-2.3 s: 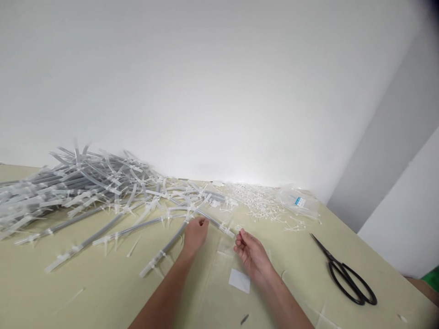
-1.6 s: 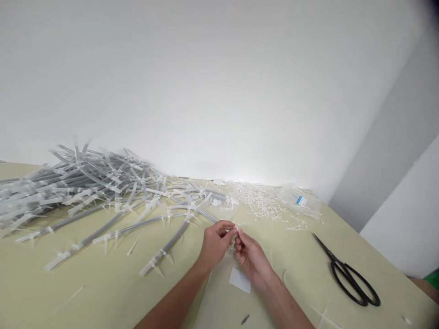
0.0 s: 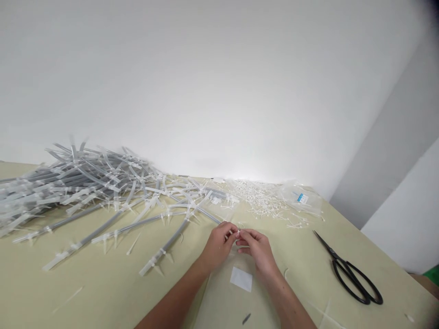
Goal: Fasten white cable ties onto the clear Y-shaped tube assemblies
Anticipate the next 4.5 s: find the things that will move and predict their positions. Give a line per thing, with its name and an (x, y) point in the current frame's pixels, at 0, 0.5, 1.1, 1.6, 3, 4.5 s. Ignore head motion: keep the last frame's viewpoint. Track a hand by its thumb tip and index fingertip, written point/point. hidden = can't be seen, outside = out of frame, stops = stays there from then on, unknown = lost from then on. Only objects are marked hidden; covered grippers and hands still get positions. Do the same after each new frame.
left hand: (239, 233)/(240, 237) (235, 233)/(241, 237) (234, 233)/(242, 233) (235, 234)/(243, 233) (234, 227)/(234, 228) (234, 233)/(240, 235)

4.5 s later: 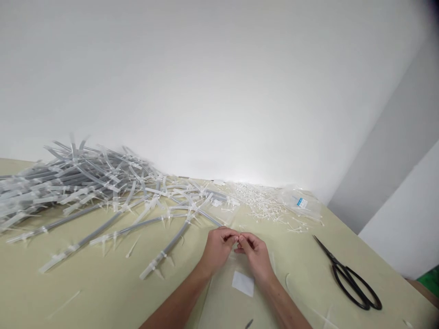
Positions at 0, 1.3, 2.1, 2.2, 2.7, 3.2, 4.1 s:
right hand: (239, 236)/(237, 237) (241, 234)/(238, 235) (242, 234)/(240, 236) (242, 235)/(240, 236) (242, 234)/(240, 244) (237, 239)/(234, 244) (244, 242)/(246, 250)

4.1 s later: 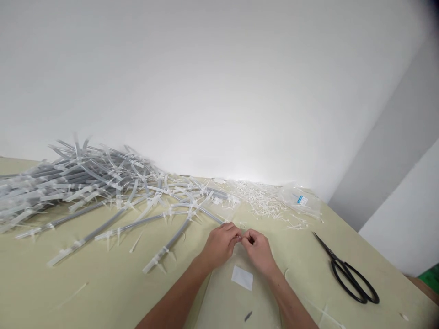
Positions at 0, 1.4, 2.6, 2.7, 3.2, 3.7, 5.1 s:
white cable tie: (241, 236) (237, 230) (238, 232) (240, 231) (242, 230) (240, 230) (234, 228)
left hand: (236, 237)/(241, 241) (235, 230)/(241, 232) (237, 231)/(238, 236) (238, 230)/(238, 236) (243, 233)/(242, 236) (238, 231)/(240, 235) (231, 226)/(233, 237)
right hand: (243, 238)/(245, 245) (240, 230)/(240, 243) (242, 228)/(240, 238) (244, 227)/(242, 237) (246, 226)/(241, 227) (243, 229)/(241, 235) (265, 217)/(268, 217)

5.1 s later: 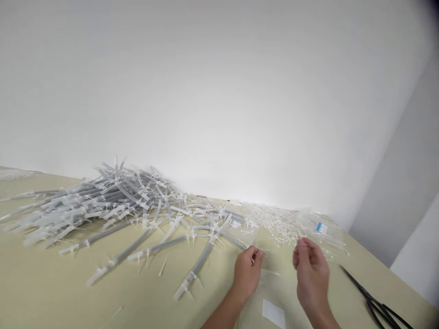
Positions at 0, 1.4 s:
right hand: (298, 242)/(300, 243) (227, 234)/(231, 235)

